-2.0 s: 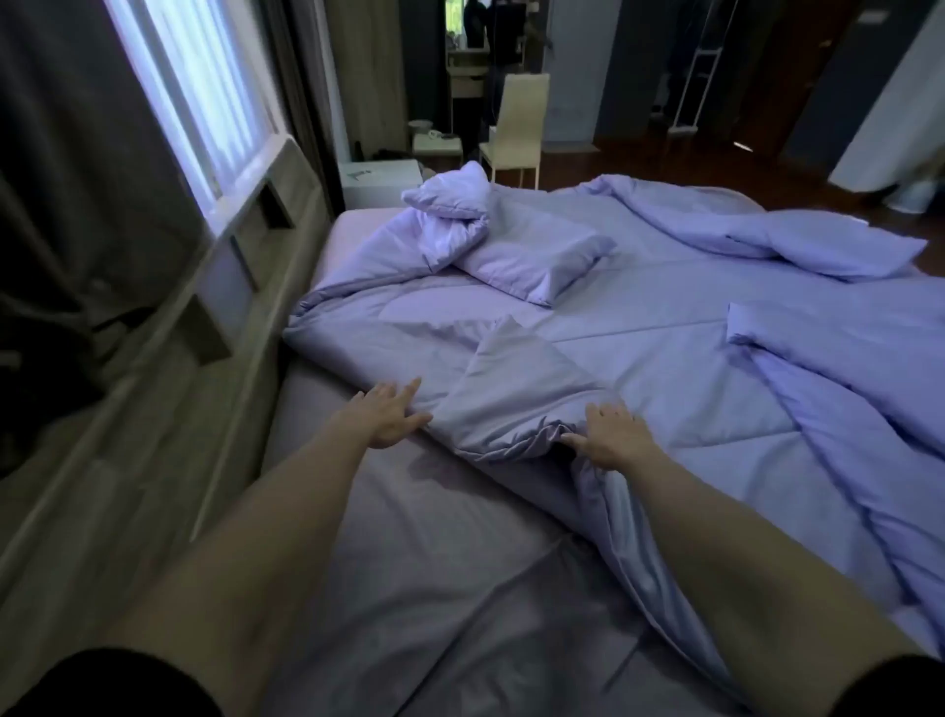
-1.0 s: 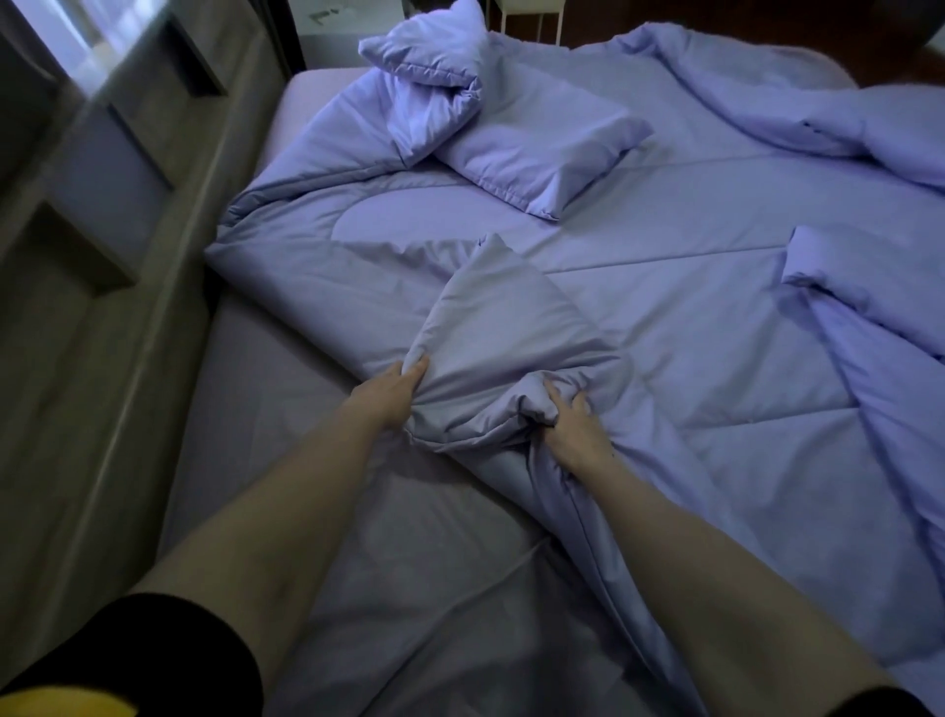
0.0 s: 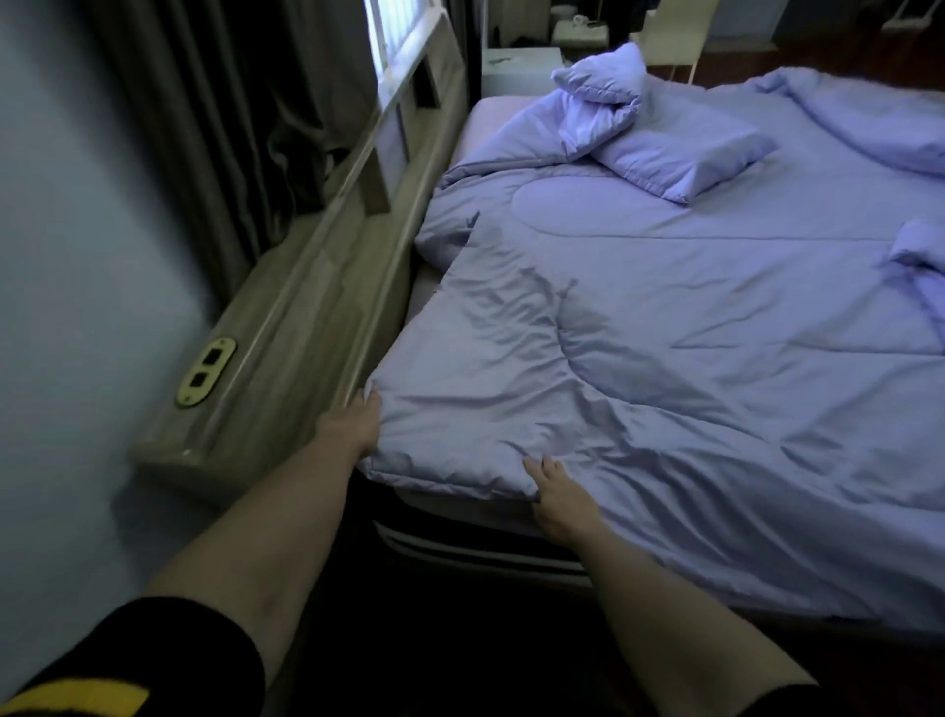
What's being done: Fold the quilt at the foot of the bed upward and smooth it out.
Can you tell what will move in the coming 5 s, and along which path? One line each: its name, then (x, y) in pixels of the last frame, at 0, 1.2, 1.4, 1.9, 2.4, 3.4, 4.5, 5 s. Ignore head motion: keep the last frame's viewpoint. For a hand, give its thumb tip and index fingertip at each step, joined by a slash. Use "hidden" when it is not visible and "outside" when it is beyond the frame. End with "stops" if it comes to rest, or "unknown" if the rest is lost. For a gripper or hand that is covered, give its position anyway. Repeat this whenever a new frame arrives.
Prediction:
lavender quilt: (723, 296) (633, 382) (723, 290) (723, 290) (723, 290) (723, 290) (749, 302) (827, 305)
left hand: (380, 411)/(374, 384) (343, 646)/(331, 584) (347, 633)/(352, 565) (529, 490)/(525, 440) (877, 472)/(863, 413) outside outside outside
right hand: (538, 494)/(529, 453) (498, 660)/(504, 593) (504, 634)/(515, 566) (654, 532)/(684, 485) outside outside outside outside

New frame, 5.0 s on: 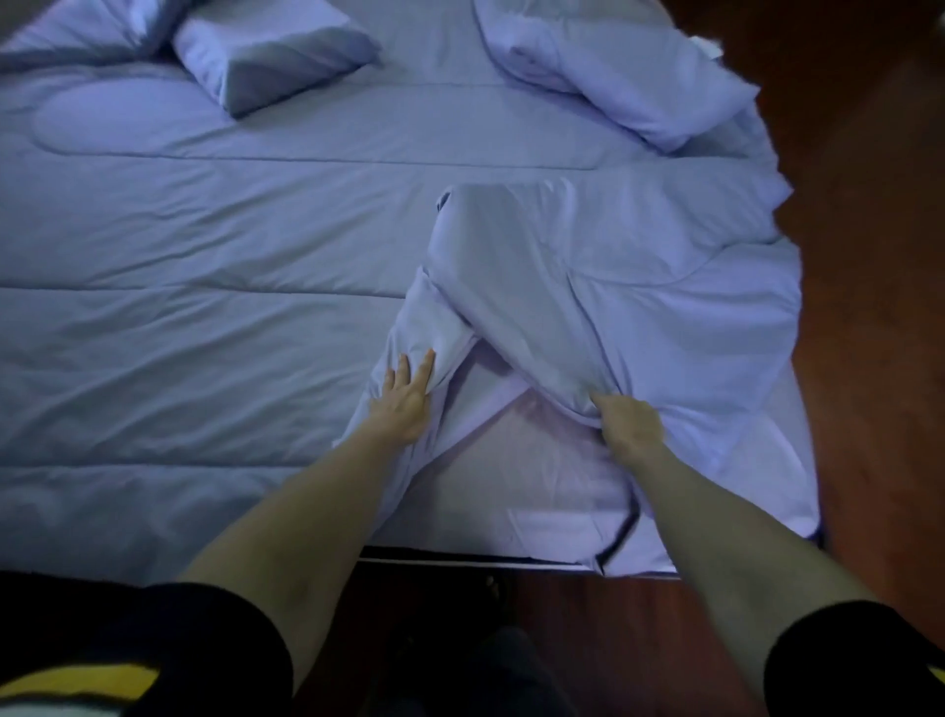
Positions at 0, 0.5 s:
left hand: (425, 393)/(426, 352) (438, 470)/(434, 421)
right hand: (606, 406)/(592, 394) (555, 427)/(588, 374)

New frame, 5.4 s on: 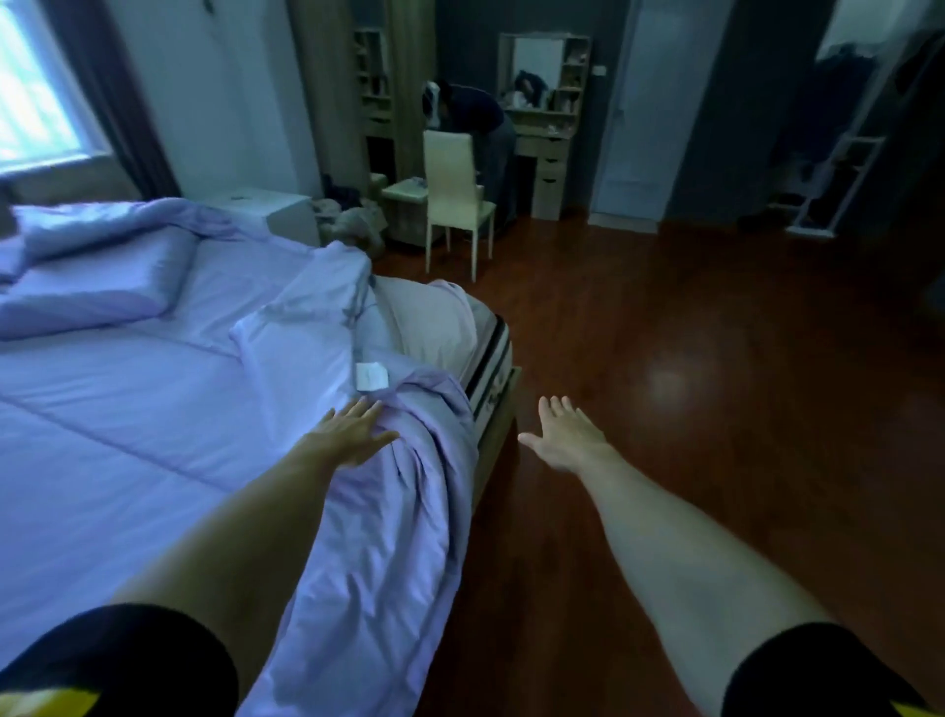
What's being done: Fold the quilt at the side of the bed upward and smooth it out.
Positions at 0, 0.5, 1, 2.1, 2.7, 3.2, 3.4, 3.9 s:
lavender quilt: (177, 414) (177, 414) (177, 414) (250, 365) (377, 294) (450, 245) (478, 238) (525, 223)
left hand: (401, 425)/(382, 392) (358, 380)/(327, 360) (310, 386)/(266, 385) (352, 379)/(328, 371) (484, 301)/(460, 300) (552, 265)/(534, 269) (575, 260)/(566, 268) (609, 244)/(606, 252)
right hand: (522, 429)/(549, 395) (445, 349)/(452, 323) (359, 337)/(358, 314) (379, 322)/(374, 334) (474, 260)/(467, 271) (519, 229)/(511, 240) (536, 225)/(528, 235) (564, 212)/(556, 221)

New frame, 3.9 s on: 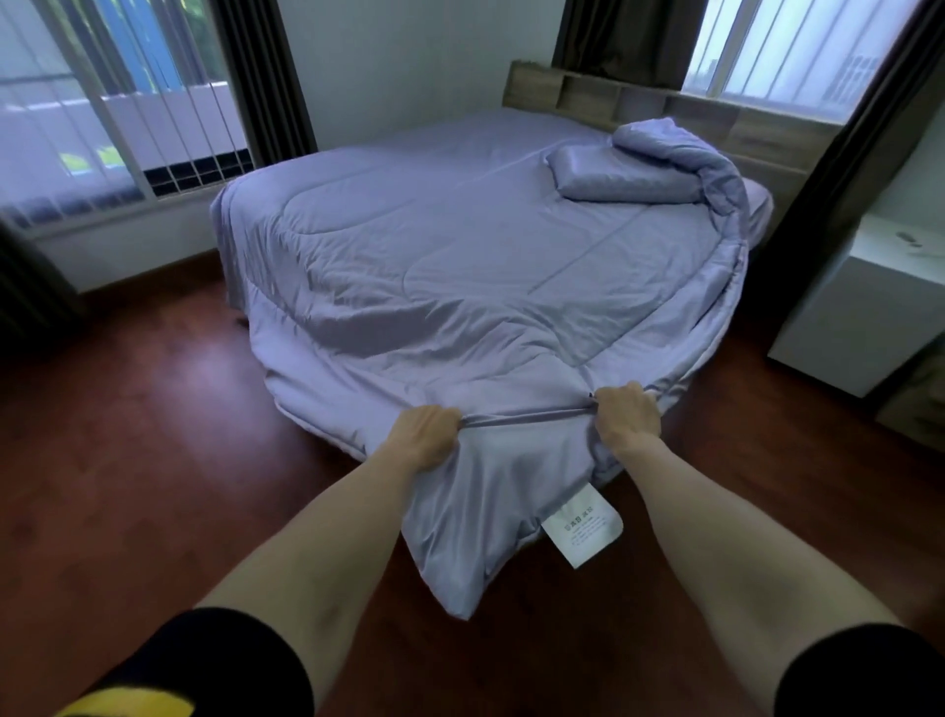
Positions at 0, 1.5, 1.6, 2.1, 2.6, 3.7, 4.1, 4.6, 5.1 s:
lavender quilt: (472, 259) (458, 255) (458, 255) (458, 255) (458, 255) (458, 255) (458, 255) (458, 255) (641, 142)
left hand: (455, 428)/(452, 430) (560, 420)/(541, 382) (578, 399)/(561, 363) (693, 318)/(675, 291) (745, 239)/(726, 220) (752, 158)/(734, 147) (730, 152)/(711, 144) (679, 143)/(661, 137) (664, 149)/(653, 135)
right hand: (613, 400)/(606, 399) (660, 436)/(689, 398) (675, 422)/(707, 387) (773, 338)/(804, 315) (823, 257)/(846, 238) (800, 159)/(808, 147) (770, 150)/(773, 138) (707, 139)/(704, 127) (689, 141)/(681, 134)

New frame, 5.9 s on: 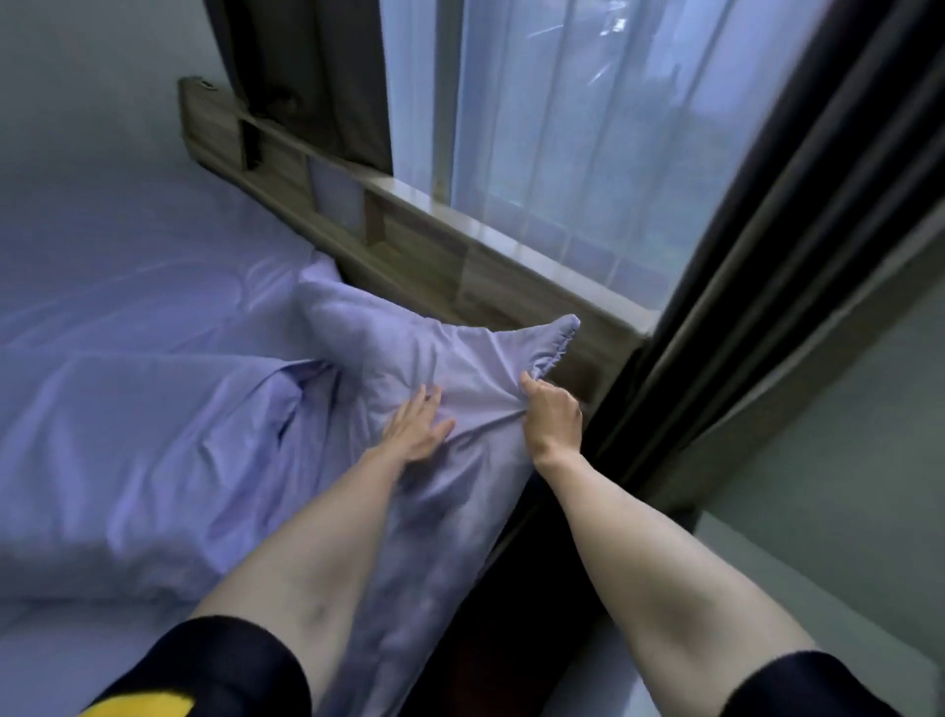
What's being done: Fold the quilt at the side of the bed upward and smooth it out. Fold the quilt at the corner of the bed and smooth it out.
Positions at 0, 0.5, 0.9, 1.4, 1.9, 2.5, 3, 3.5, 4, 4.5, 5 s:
lavender quilt: (281, 414) (366, 419) (292, 405) (292, 405) (292, 405) (292, 405) (340, 445) (340, 444) outside stops
left hand: (452, 420)/(435, 384) (541, 506)/(522, 473) (475, 504)/(456, 471) (399, 436)/(383, 409) (436, 416)/(422, 389) (435, 418)/(421, 390) (436, 418)/(422, 390) (433, 439)/(420, 409) (401, 474)/(380, 446) (350, 583)/(313, 552) outside
right hand: (542, 398)/(524, 370) (632, 478)/(614, 453) (591, 490)/(603, 452) (442, 428)/(448, 397) (480, 411)/(497, 403) (472, 448)/(498, 439) (515, 471)/(506, 483) (548, 483)/(546, 492) (451, 451)/(472, 431) (436, 516)/(442, 475) (207, 693)/(195, 620)

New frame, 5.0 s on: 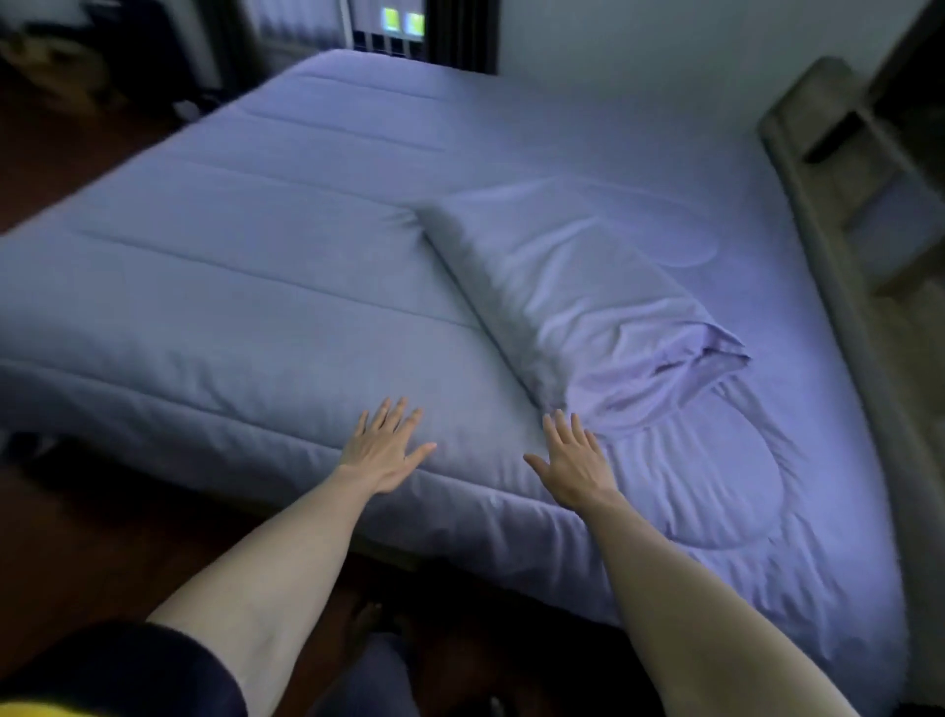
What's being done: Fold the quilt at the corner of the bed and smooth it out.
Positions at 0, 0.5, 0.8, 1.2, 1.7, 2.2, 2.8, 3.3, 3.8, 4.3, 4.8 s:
lavender quilt: (413, 296) (413, 296) (413, 296) (413, 296) (413, 296) (413, 296) (20, 215) (29, 221) stops
left hand: (430, 441)/(417, 402) (154, 387)/(142, 355) outside outside outside outside/(3, 363) outside outside (9, 309)/(12, 270) (10, 317)/(8, 269) (4, 310)/(5, 270)
right hand: (528, 449)/(550, 410) (261, 383)/(287, 342) (100, 371)/(129, 329) outside/(4, 301) outside (27, 314)/(53, 275) (15, 318)/(44, 286) (30, 311)/(64, 283) (93, 309)/(142, 297) (40, 266)/(67, 248) (49, 250)/(79, 231)

